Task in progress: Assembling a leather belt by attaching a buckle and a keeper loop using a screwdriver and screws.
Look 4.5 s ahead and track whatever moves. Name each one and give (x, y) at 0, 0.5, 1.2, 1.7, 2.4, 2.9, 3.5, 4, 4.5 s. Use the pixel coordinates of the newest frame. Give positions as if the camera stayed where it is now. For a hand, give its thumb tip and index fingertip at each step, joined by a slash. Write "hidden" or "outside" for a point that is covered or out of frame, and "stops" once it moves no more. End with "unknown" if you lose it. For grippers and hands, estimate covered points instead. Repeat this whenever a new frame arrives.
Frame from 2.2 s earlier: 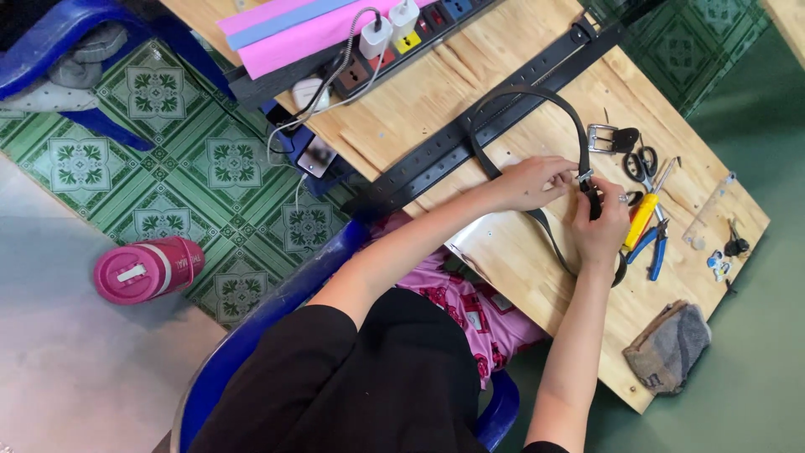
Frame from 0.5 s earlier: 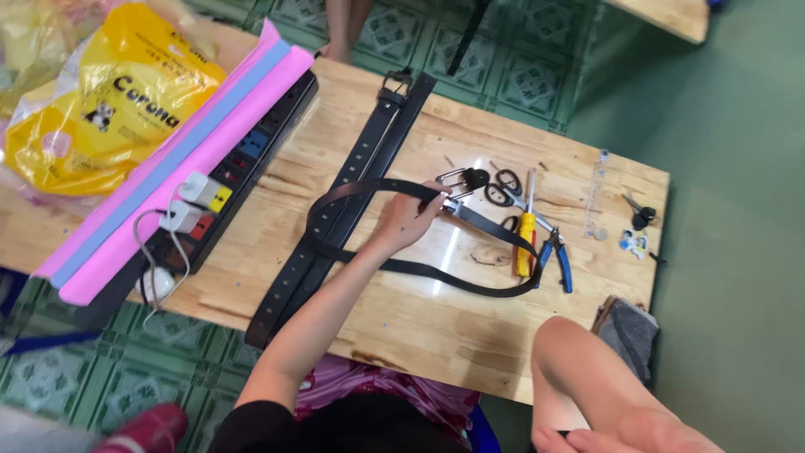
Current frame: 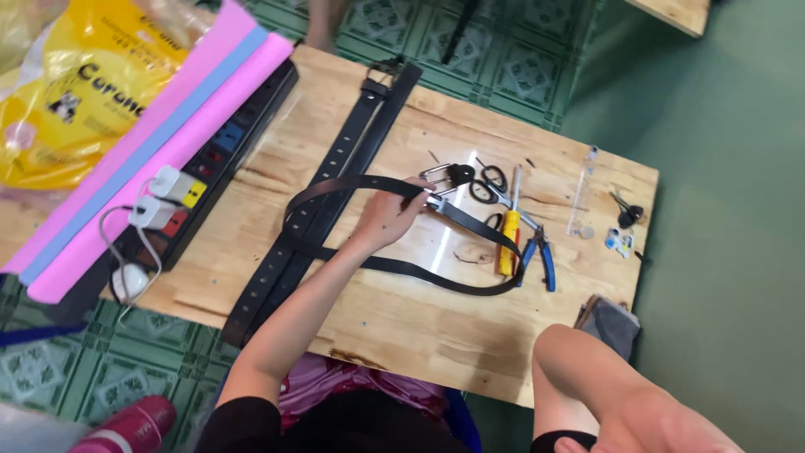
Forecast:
narrow black leather belt: (324, 253) (312, 251) (305, 250) (312, 250) (312, 249) (312, 250) (316, 252) stops
left hand: (425, 193)/(433, 183) (415, 190)/(425, 180) (413, 186)/(423, 173) (405, 180)/(415, 177) (399, 177)/(404, 173) (414, 190)/(419, 185) (423, 198)/(428, 191) (429, 206)/(436, 184) (416, 200)/(417, 169)

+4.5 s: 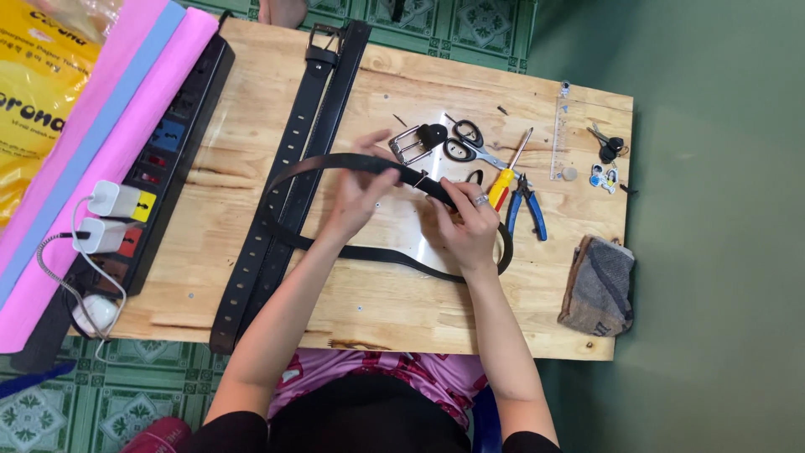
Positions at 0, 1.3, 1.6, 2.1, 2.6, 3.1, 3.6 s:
narrow black leather belt: (299, 242) (315, 206) (317, 206) (305, 198) (285, 196) (375, 230) (349, 151)
left hand: (394, 169)/(388, 134) (406, 190)/(415, 175) (411, 192)/(416, 172) (387, 163)/(388, 146) (329, 140)/(334, 124) (86, 270)/(182, 220) outside
right hand: (432, 192)/(440, 180) (439, 205)/(434, 187) (436, 202)/(433, 187) (432, 208)/(439, 182) (462, 197)/(462, 178) (757, 227)/outside outside

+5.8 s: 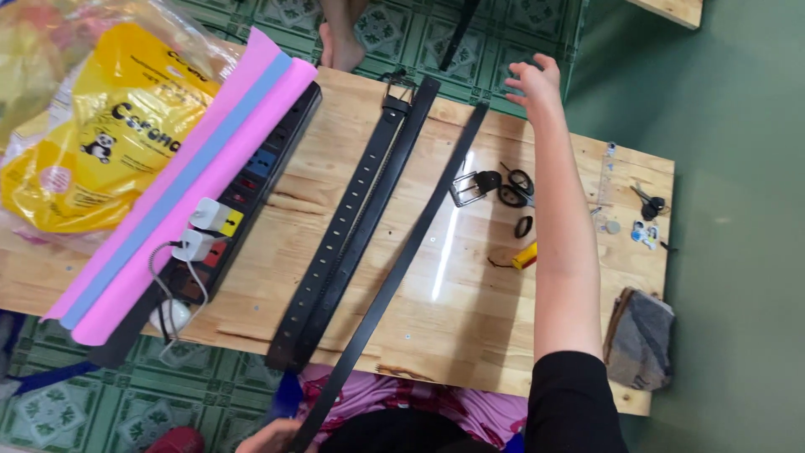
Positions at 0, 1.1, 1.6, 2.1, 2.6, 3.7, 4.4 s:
narrow black leather belt: hidden (447, 189) (435, 160) (438, 157) (444, 157) (450, 168) (450, 173)
right hand: (516, 67)/(536, 56) (524, 254)/(522, 245) (521, 255)/(514, 260) (622, 235)/(617, 233) (602, 233)/(597, 233) (601, 236)/(593, 232) (563, 236)/(556, 233)

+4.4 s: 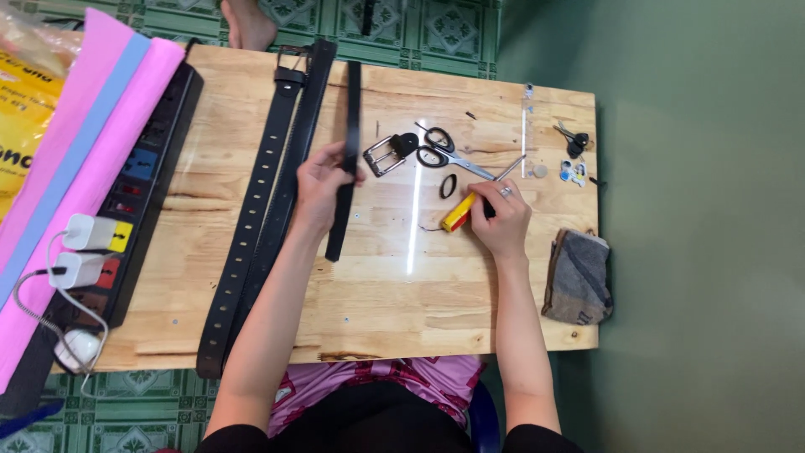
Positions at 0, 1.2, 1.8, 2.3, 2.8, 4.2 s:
narrow black leather belt: (351, 145) (345, 146) (345, 151) (363, 161) (367, 161) (344, 162)
black-handled scissors: (452, 157) (453, 153) (516, 167) (512, 206) (516, 183) (415, 190)
left hand: (356, 175)/(352, 145) (336, 154)/(341, 159) (335, 146)/(350, 143) (367, 176)/(361, 162) (373, 177)/(366, 163) (346, 176)/(338, 164)
right hand: (477, 192)/(469, 190) (432, 180)/(436, 117) (545, 150)/(527, 149) (547, 203)/(532, 200) (552, 189)/(540, 187) (398, 221)/(398, 213)

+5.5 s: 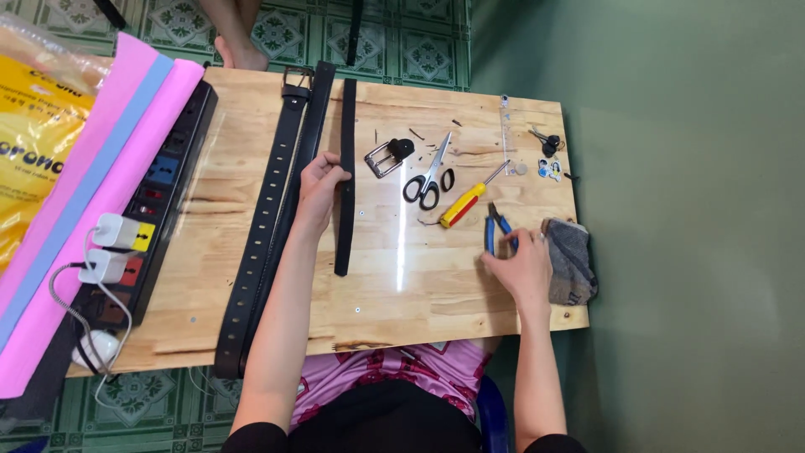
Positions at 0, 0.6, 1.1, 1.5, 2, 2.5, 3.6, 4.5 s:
blue-handled cutting pliers: (497, 226) (394, 236) (371, 207) stops
loose metal buckle with black tab: (389, 156) (389, 156) (389, 156) (389, 156) (389, 156) (382, 164) (502, 113) (476, 123)
left hand: (348, 174)/(345, 163) (352, 180)/(341, 143) (345, 195)/(351, 172) (352, 204)/(356, 183) (359, 189)/(358, 187) (358, 182)/(355, 185) stops
right hand: (481, 258)/(506, 247) (399, 271)/(410, 253) (378, 231)/(380, 214) (379, 227)/(377, 210) (410, 168)/(414, 157) (390, 162)/(395, 155) (506, 113)/(510, 118) (461, 149)/(458, 145)

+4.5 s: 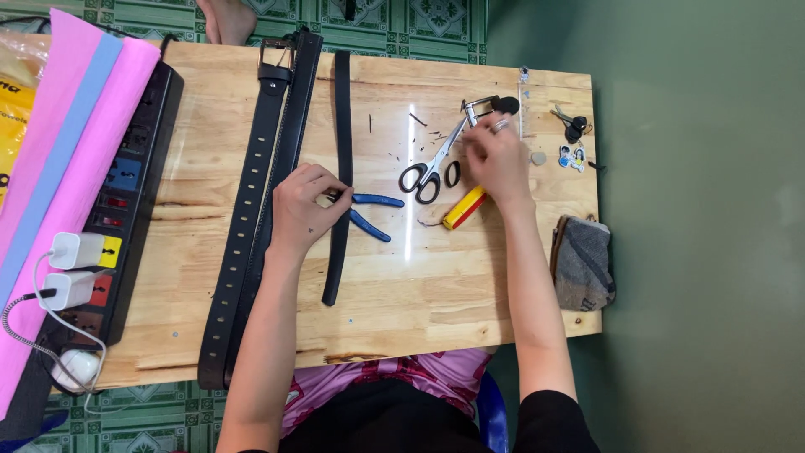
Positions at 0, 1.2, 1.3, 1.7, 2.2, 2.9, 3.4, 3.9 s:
left hand: (347, 188)/(346, 191) (344, 187)/(341, 191) (343, 187)/(340, 191) (343, 189)/(340, 192) (344, 189)/(341, 193) (344, 190)/(342, 194) (344, 190)/(341, 194) (345, 205)/(339, 200)
right hand: (470, 143)/(466, 139) (424, 150)/(427, 148) (423, 152)/(424, 148) (420, 153)/(422, 148) (427, 143)/(434, 138) (488, 113)/(492, 108) (483, 125)/(489, 116) (434, 182)/(426, 181)

